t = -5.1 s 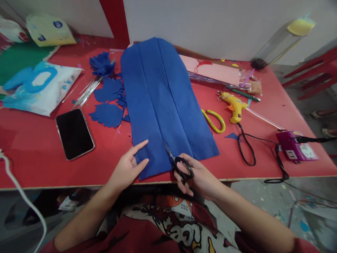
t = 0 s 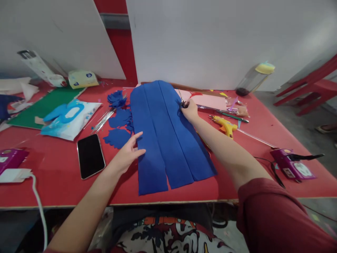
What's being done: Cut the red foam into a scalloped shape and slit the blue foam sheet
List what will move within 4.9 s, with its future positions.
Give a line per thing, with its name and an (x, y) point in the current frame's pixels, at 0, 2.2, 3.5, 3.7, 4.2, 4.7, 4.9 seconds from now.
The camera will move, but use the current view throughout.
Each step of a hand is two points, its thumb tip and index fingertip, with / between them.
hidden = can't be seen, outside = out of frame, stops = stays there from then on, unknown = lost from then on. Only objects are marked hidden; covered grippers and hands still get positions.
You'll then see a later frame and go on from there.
large blue foam sheet: (164, 134) (163, 101) (160, 98) stops
black-handled scissors: (183, 103) (187, 144) (180, 136) (179, 135) (177, 134) (174, 133) (174, 134)
left hand: (147, 148)/(143, 133) (165, 148)/(162, 135) (164, 141)/(161, 132) (164, 141)/(160, 132) (164, 142)/(160, 132) (164, 142)/(157, 131) (160, 139)/(154, 127)
right hand: (184, 109)/(186, 105) (185, 146)/(188, 145) (178, 130)/(186, 142) (178, 129)/(184, 141) (175, 126)/(175, 138) (174, 127)/(171, 136) (174, 128)/(172, 137)

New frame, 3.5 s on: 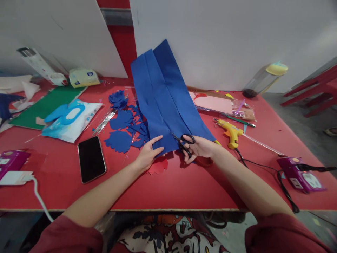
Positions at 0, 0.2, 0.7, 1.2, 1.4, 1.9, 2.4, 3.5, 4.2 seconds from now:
black-handled scissors: (183, 142) (182, 141) (180, 139) (177, 138) (177, 139) stops
left hand: (166, 147)/(163, 136) (166, 147)/(162, 136) (167, 148)/(162, 136) (166, 148)/(159, 135) (162, 144)/(156, 131) (160, 139)/(155, 128) (159, 142)/(155, 129) stops
right hand: (181, 135)/(189, 148) (181, 134)/(187, 147) (178, 130)/(178, 144) (177, 132)/(174, 140) (177, 134)/(175, 142) (177, 134)/(175, 141) (178, 134)/(176, 141) (176, 137)/(178, 143) (175, 138)/(177, 143)

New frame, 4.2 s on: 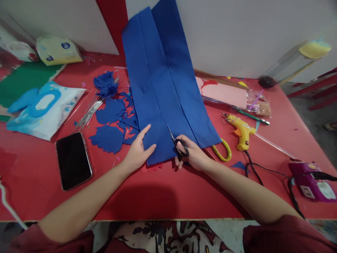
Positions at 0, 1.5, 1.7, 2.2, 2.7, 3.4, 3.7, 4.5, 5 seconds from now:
right hand: (175, 142)/(177, 145) (172, 138)/(175, 144) (172, 138)/(175, 144) (170, 140)/(175, 144) (172, 134)/(170, 143) (171, 132)/(166, 139) (171, 133)/(170, 141) (169, 133)/(169, 140) (169, 132)/(168, 139)

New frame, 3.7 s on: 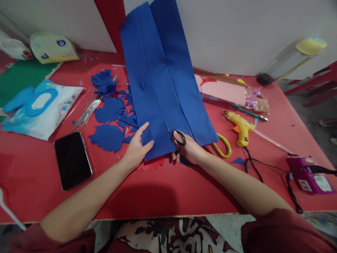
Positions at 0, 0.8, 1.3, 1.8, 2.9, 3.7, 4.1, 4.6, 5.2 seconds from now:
right hand: (171, 130)/(170, 138) (169, 130)/(169, 138) (169, 129)/(168, 136) (169, 130)/(171, 138) (168, 127)/(164, 136) (168, 130)/(166, 136) (168, 129)/(166, 136) (168, 129)/(169, 136) (168, 130)/(171, 137)

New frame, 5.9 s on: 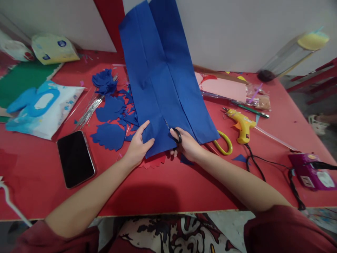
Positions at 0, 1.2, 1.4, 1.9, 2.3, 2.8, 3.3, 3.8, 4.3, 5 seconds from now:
large blue foam sheet: (161, 77) (161, 77) (161, 77) (161, 77) (161, 77) (160, 76) (160, 76) (160, 76) (162, 84) (162, 85)
left hand: (157, 137)/(150, 121) (157, 138)/(150, 122) (157, 138)/(149, 122) (157, 138)/(150, 121) (157, 138)/(150, 121) (157, 138)/(150, 122) (157, 138)/(150, 122) (157, 139)/(150, 121) (158, 138)/(156, 124) (153, 138)/(151, 122)
right hand: (167, 128)/(170, 134) (167, 125)/(169, 133) (166, 126)/(170, 133) (165, 128)/(171, 134) (167, 125)/(166, 131) (166, 120)/(163, 127) (164, 123)/(165, 129) (163, 124)/(169, 130) (166, 133)/(176, 132) (164, 130)/(171, 135)

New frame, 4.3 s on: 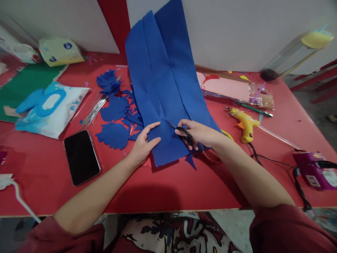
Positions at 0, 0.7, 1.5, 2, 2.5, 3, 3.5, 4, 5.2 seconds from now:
black-handled scissors: (181, 133) (177, 135) (176, 134) (175, 134) (174, 133) stops
right hand: (170, 132)/(180, 131) (168, 128)/(174, 134) (170, 127)/(171, 133) (169, 129)/(173, 134) (168, 125)/(173, 133) (168, 125)/(171, 133) (167, 125)/(170, 132) (168, 123)/(171, 132) (165, 124)/(172, 130)

